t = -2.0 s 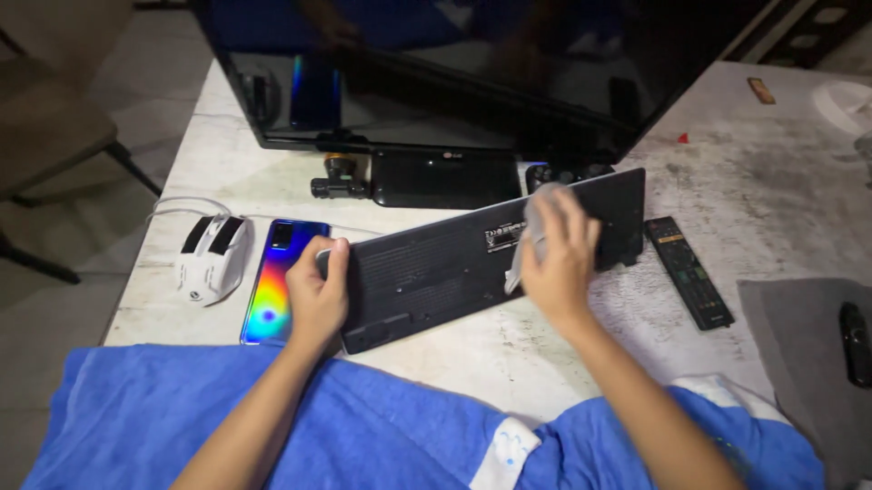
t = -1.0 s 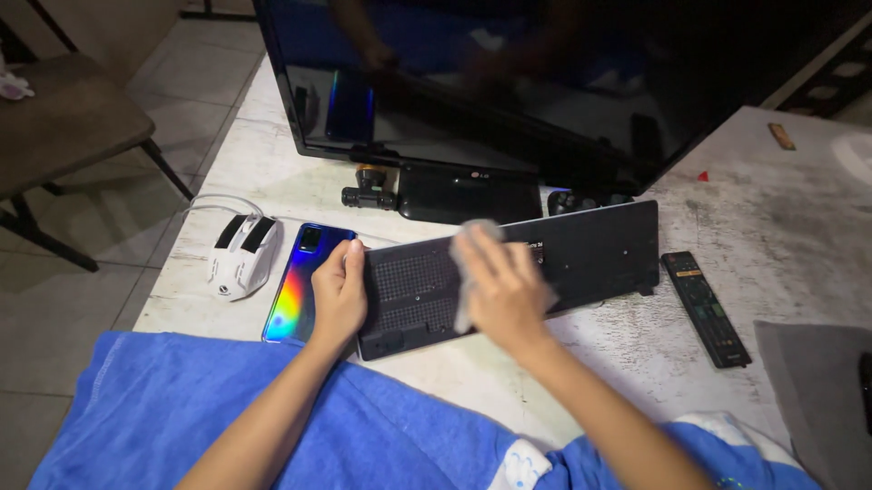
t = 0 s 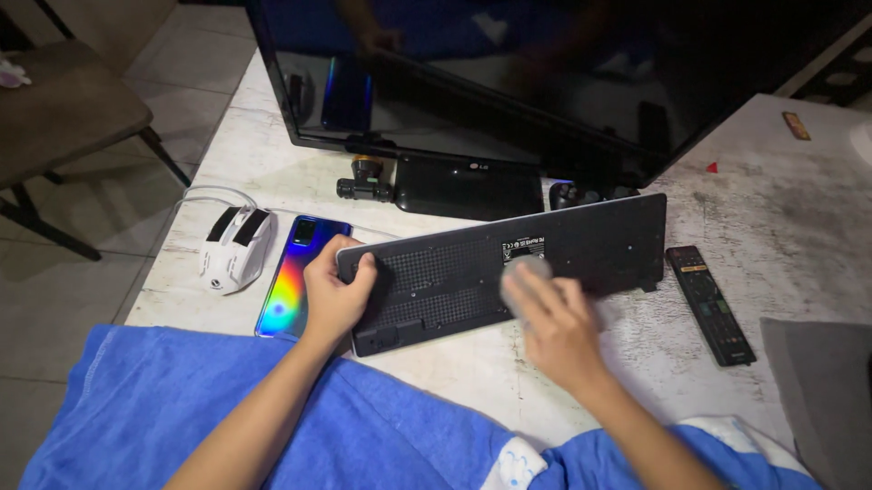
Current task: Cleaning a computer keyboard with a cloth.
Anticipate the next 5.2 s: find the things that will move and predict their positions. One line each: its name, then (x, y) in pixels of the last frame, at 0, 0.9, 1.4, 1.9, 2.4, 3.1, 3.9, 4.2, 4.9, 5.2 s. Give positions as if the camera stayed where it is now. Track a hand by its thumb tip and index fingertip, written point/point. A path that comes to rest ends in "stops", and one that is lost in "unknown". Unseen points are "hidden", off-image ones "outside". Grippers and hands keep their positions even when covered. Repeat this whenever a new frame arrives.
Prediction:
small gray cleaning cloth: (523, 290) (587, 273) (611, 261) (585, 255) (585, 255) (526, 278) (647, 248) (593, 253) (639, 281) (635, 245)
right hand: (536, 314)/(512, 274) (583, 294)/(576, 249) (601, 283)/(598, 237) (583, 267)/(577, 227) (585, 273)/(578, 235) (530, 311)/(504, 285) (637, 263)/(642, 225) (594, 278)/(577, 240) (637, 290)/(661, 260) (632, 256)/(634, 224)

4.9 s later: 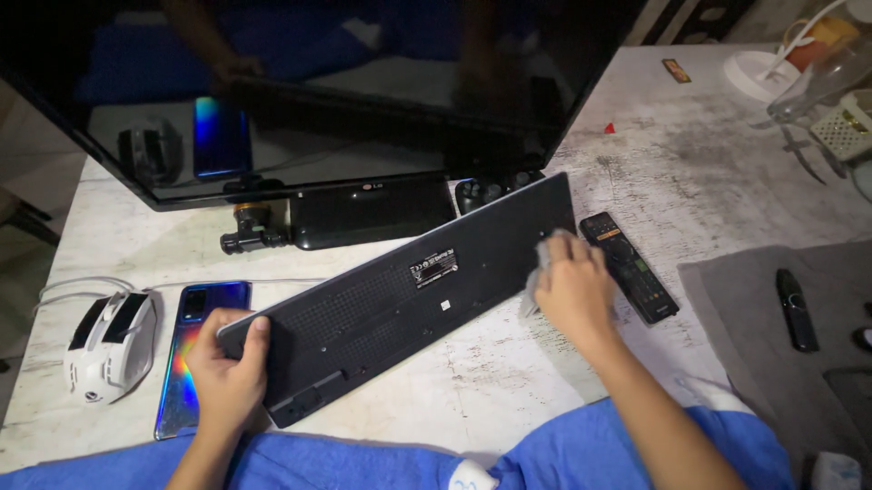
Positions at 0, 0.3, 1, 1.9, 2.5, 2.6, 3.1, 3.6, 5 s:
small gray cleaning cloth: (549, 265) (532, 235) (505, 221) (337, 308) (302, 327) (300, 343) (366, 329) (434, 299) (448, 320)
left hand: (261, 320)/(257, 329) (262, 319)/(257, 328) (264, 317)/(258, 327) (261, 317)/(254, 324) (215, 319)/(248, 323) (214, 317)/(247, 323) (220, 314)/(251, 320) stops
right hand: (548, 275)/(564, 240) (533, 245)/(526, 214) (505, 227)/(494, 196) (353, 336)/(300, 295) (314, 353)/(254, 324) (312, 376)/(254, 360) (386, 354)/(332, 329) (452, 324)/(414, 293) (449, 352)/(423, 332)

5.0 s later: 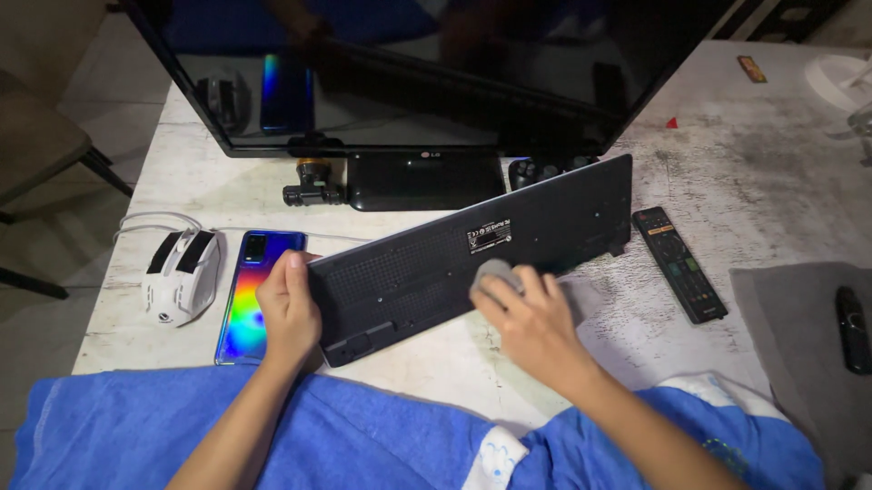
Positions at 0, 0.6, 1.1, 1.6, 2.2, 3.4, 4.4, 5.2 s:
small gray cleaning cloth: (501, 287) (538, 279) (580, 256) (566, 267) (520, 296) (420, 321) (639, 240) (622, 245)
right hand: (499, 318)/(476, 296) (535, 299)/(519, 269) (571, 268)/(565, 240) (559, 284)/(556, 250) (517, 326)/(501, 317) (399, 377)/(388, 366) (627, 246)/(621, 217) (603, 256)/(589, 243)

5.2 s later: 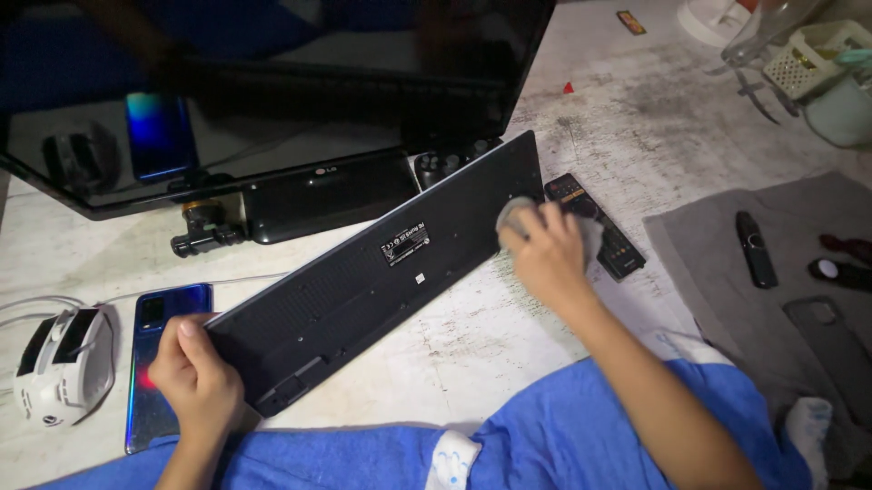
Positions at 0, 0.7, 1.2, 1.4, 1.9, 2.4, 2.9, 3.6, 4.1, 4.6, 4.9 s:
small gray cleaning cloth: (531, 229) (516, 213) (496, 211) (448, 246) (523, 202) (501, 218) (489, 200) (379, 248) (316, 302) (391, 249) (510, 196)
right hand: (518, 243)/(502, 233) (514, 214)/(511, 194) (496, 226)/(491, 184) (442, 265)/(428, 238) (528, 212)/(530, 168) (504, 231)/(495, 194) (488, 210)/(481, 171) (386, 265)/(347, 227) (320, 327)/(267, 301) (403, 269)/(360, 238) (514, 209)/(512, 161)

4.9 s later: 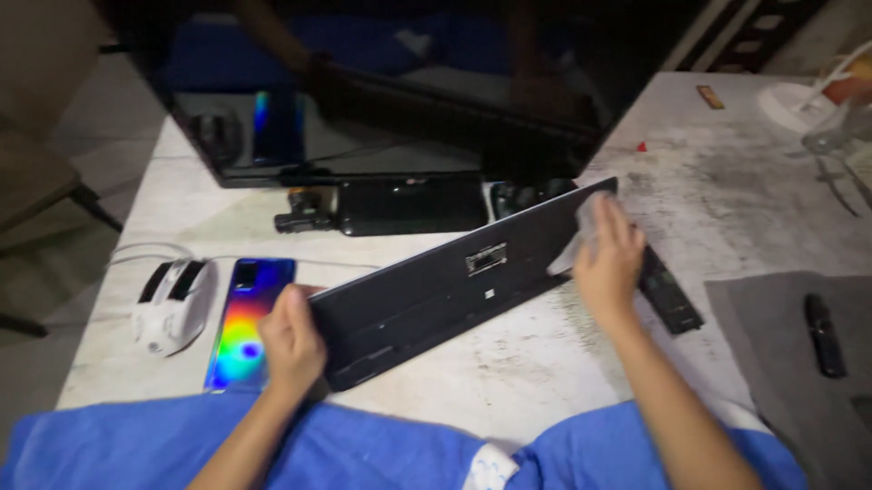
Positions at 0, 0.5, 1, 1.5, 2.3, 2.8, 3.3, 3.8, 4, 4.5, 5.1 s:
small gray cleaning cloth: (585, 231) (567, 241) (573, 244) (596, 228) (589, 220) (484, 286) (452, 304) (457, 294) (455, 314) (453, 312) (445, 321)
right hand: (586, 244)/(593, 200) (565, 256)/(559, 220) (576, 262)/(573, 216) (601, 230)/(609, 189) (594, 223)/(605, 182) (494, 306)/(464, 278) (457, 340)/(437, 298) (472, 317)/(447, 281) (459, 344)/(432, 329) (450, 343)/(431, 327) (446, 360)/(420, 336)

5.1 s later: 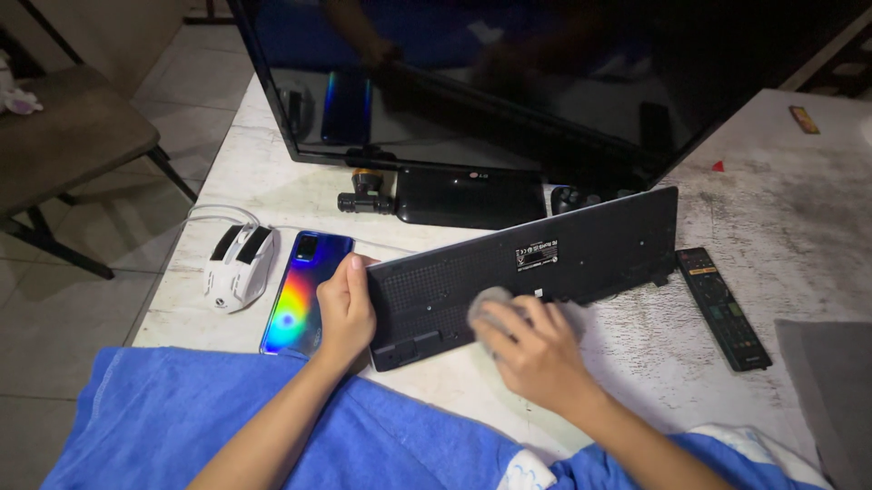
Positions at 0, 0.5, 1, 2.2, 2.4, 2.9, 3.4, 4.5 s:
small gray cleaning cloth: (503, 316) (514, 312) (521, 317) (562, 305) (601, 290) (558, 300) (572, 276) (584, 264)
right hand: (499, 354)/(476, 327) (506, 351)/(487, 324) (516, 357)/(499, 318) (561, 320)/(555, 294) (592, 302)/(597, 274) (552, 326)/(547, 287) (569, 301)/(557, 266) (575, 288)/(569, 248)

